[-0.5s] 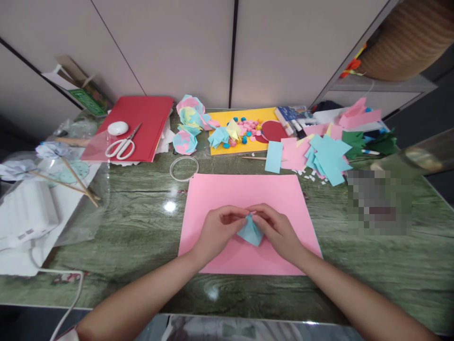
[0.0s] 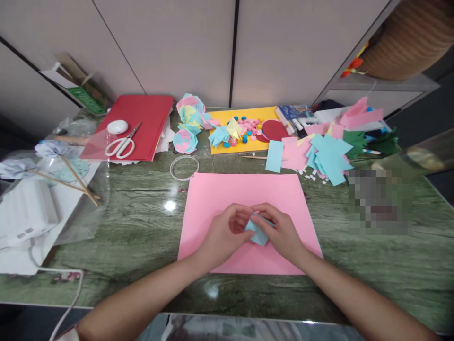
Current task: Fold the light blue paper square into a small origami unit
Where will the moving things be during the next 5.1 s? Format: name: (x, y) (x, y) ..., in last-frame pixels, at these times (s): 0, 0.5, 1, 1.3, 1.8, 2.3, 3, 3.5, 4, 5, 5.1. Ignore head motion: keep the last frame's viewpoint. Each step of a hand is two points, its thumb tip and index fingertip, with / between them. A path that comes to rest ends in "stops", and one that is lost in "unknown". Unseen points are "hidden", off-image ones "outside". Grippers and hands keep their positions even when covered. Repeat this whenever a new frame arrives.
light blue origami paper: (258, 231) (243, 219) (243, 219) (240, 215) (241, 223) (246, 232) (245, 225) (243, 220) (246, 223) (253, 223) (254, 223)
left hand: (256, 233)/(252, 215) (237, 208)/(237, 202) (243, 215)/(241, 205) (240, 211)/(237, 199) (245, 217)/(244, 210) (253, 227)/(252, 219) (254, 231)/(251, 213) (250, 222)/(246, 212) (247, 218)/(247, 212) (249, 221)/(247, 207) (248, 218)/(248, 206)
right hand: (254, 218)/(249, 214) (254, 220)/(249, 213) (252, 221)/(249, 214) (253, 221)/(250, 213) (256, 224)/(254, 222) stops

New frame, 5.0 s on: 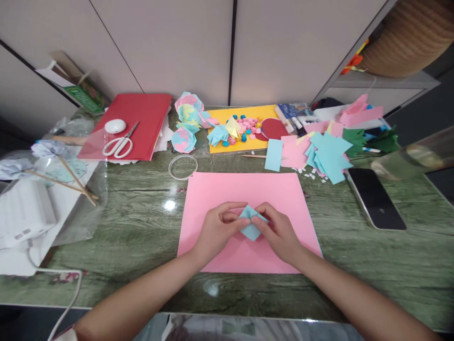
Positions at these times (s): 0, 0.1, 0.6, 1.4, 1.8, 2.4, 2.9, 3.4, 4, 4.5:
light blue origami paper: (252, 223) (253, 222) (253, 221) (254, 226) (254, 226) (252, 232) (256, 224) (255, 223) (256, 223) (255, 228)
left hand: (248, 221)/(246, 206) (247, 217)/(247, 205) (247, 218)/(247, 203) (250, 222)/(252, 218) (251, 224)/(253, 218) (250, 223)/(250, 221) (245, 214)/(244, 215) stops
right hand: (254, 219)/(254, 222) (255, 218)/(255, 221) (258, 217)/(255, 203) (258, 216)/(259, 216) (259, 216)/(259, 215) (255, 225)/(254, 222) (255, 218)/(258, 224) stops

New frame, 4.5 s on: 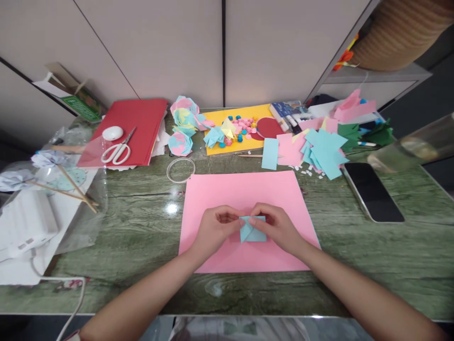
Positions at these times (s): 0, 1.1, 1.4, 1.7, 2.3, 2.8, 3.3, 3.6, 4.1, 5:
light blue origami paper: (253, 228) (250, 224) (251, 221) (254, 217) (253, 226) (251, 230) (253, 221) (250, 207) (242, 212) (239, 212)
left hand: (244, 221)/(244, 218) (243, 220)/(242, 216) (241, 215)/(240, 214) (241, 216)/(239, 211) (247, 225)/(245, 226) (246, 227)/(243, 234) (245, 219)/(243, 230) (243, 214)/(244, 217) (247, 222)/(247, 215) (242, 219)/(243, 221)
right hand: (249, 219)/(253, 226) (247, 218)/(254, 224) (253, 217)/(253, 215) (253, 217)/(256, 222) (252, 226)/(262, 230) (251, 229)/(261, 232) (253, 218)/(256, 220) (250, 220)/(254, 200) (255, 214)/(257, 213) (257, 227)/(252, 228)

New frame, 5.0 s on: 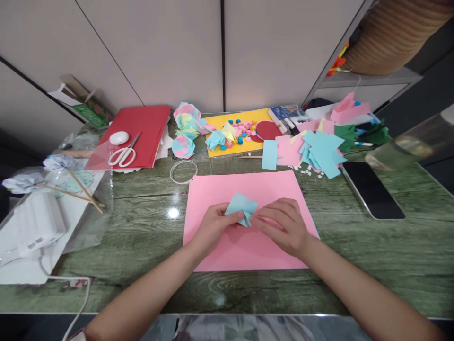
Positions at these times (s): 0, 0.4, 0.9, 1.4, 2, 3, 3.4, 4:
left hand: (244, 214)/(244, 217) (245, 216)/(246, 216) (244, 214)/(243, 216) (247, 216)/(248, 213) (252, 226)/(248, 217) stops
right hand: (259, 223)/(254, 223) (259, 225)/(253, 225) (258, 209)/(256, 201) (250, 217)/(252, 219) (250, 217)/(251, 219) (251, 217)/(250, 217) (250, 213)/(250, 218) (251, 217)/(247, 217)

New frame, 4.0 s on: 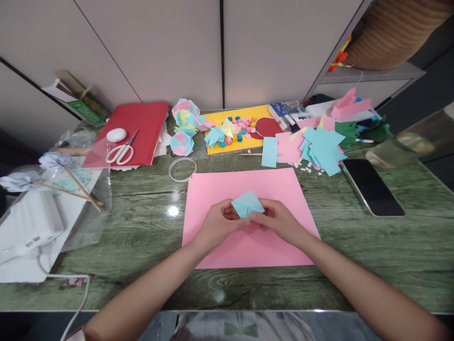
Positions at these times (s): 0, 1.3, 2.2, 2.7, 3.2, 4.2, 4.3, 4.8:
light blue origami paper: (248, 206) (246, 204) (255, 214) (256, 216) stops
right hand: (251, 214)/(246, 214) (249, 217)/(246, 217) (252, 222)/(254, 226) (252, 216)/(260, 223) (250, 218)/(256, 225) (251, 217)/(258, 223) (251, 217)/(259, 223) (251, 217)/(261, 223)

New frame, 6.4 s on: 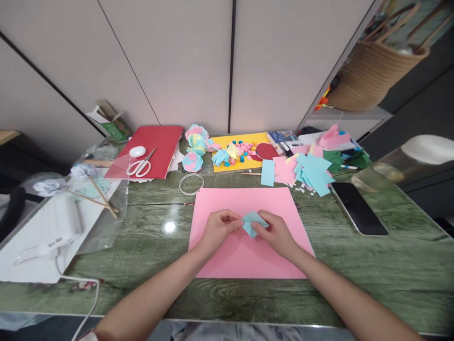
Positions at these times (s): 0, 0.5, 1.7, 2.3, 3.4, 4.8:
light blue origami paper: (253, 224) (252, 222) (246, 180) (220, 157) stops
large pink paper sheet: (248, 230) (248, 230) (248, 230) (248, 230) (248, 230) (264, 231)
left hand: (245, 223)/(242, 222) (244, 224)/(240, 223) (240, 221)/(240, 211) (239, 226)/(244, 221) (242, 230)/(249, 228) (240, 230)/(249, 227)
right hand: (254, 223)/(261, 231) (251, 224)/(255, 230) (247, 183)/(249, 187) (253, 196)/(251, 194) (275, 208)/(271, 191) (314, 210)/(306, 183)

